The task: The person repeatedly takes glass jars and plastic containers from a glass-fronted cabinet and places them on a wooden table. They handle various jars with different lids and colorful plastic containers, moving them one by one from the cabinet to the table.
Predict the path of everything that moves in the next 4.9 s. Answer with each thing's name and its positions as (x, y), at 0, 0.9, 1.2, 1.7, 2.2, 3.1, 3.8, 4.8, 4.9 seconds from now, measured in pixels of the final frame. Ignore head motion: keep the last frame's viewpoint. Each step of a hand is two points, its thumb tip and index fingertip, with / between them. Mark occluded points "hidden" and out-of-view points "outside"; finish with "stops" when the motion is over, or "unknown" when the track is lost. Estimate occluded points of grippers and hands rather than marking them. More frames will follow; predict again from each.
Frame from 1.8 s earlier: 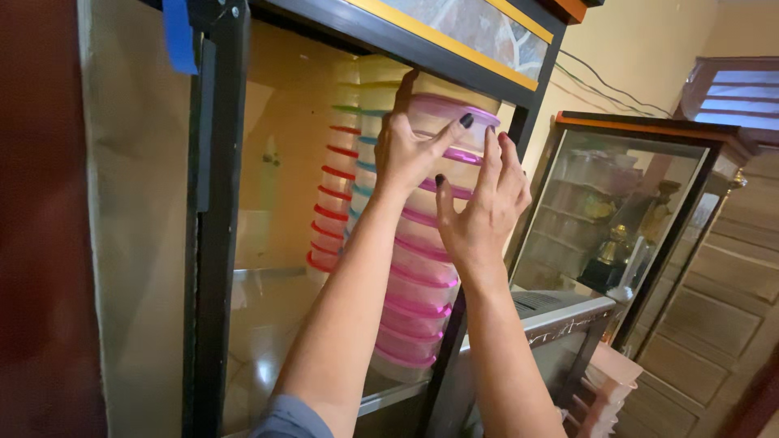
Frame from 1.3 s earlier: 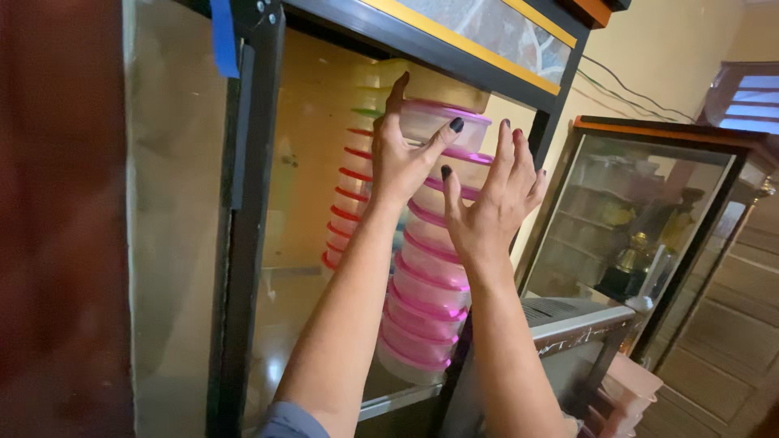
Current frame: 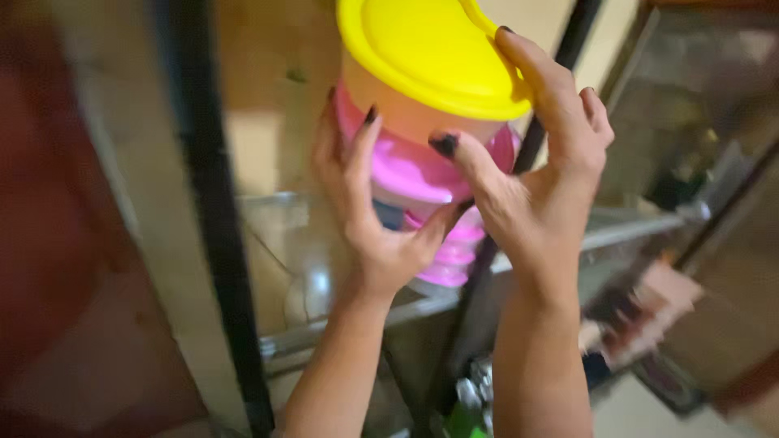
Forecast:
heart-shaped container with pink lid: (417, 164) outside hidden hidden hidden hidden hidden hidden hidden

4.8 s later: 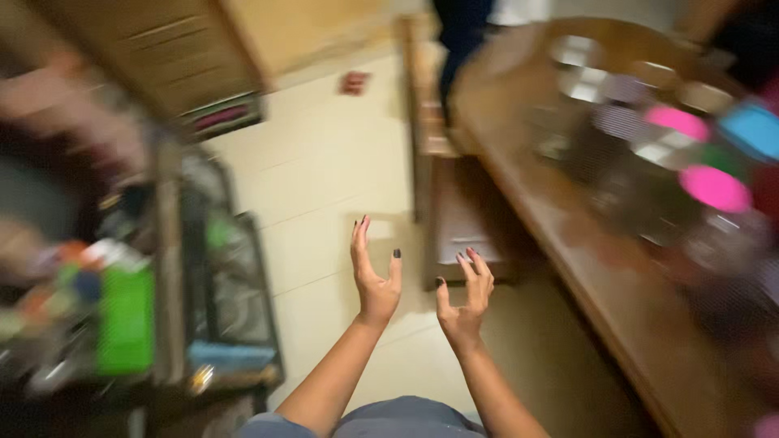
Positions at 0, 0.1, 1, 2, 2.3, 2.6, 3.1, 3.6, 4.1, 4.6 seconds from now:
left hand: (394, 253)/(364, 221) (332, 262)/(292, 235) unknown
right hand: (442, 281)/(459, 255) (384, 282)/(395, 254) outside unknown

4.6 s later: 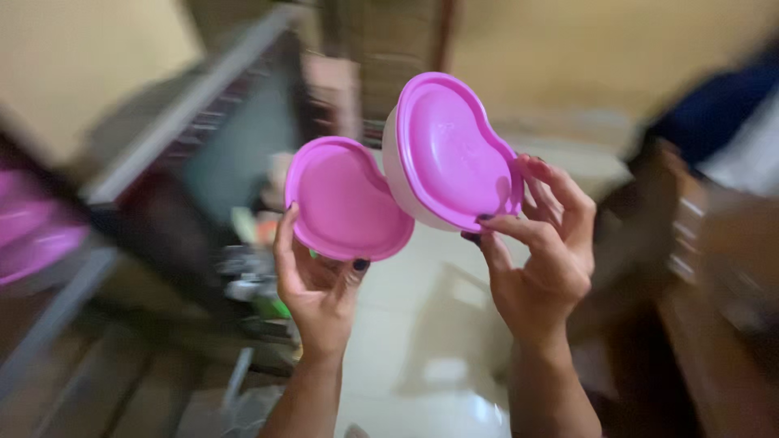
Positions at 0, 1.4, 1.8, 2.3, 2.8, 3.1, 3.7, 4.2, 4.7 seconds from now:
heart-shaped container with pink lid: (346, 201) outside outside outside outside outside outside outside outside
heart-shaped container with pink lid: (452, 153) outside outside outside outside outside hidden hidden outside
left hand: (363, 263)/(295, 208) outside outside outside outside outside outside outside outside
right hand: (471, 221)/(485, 217) outside outside outside outside outside outside outside outside

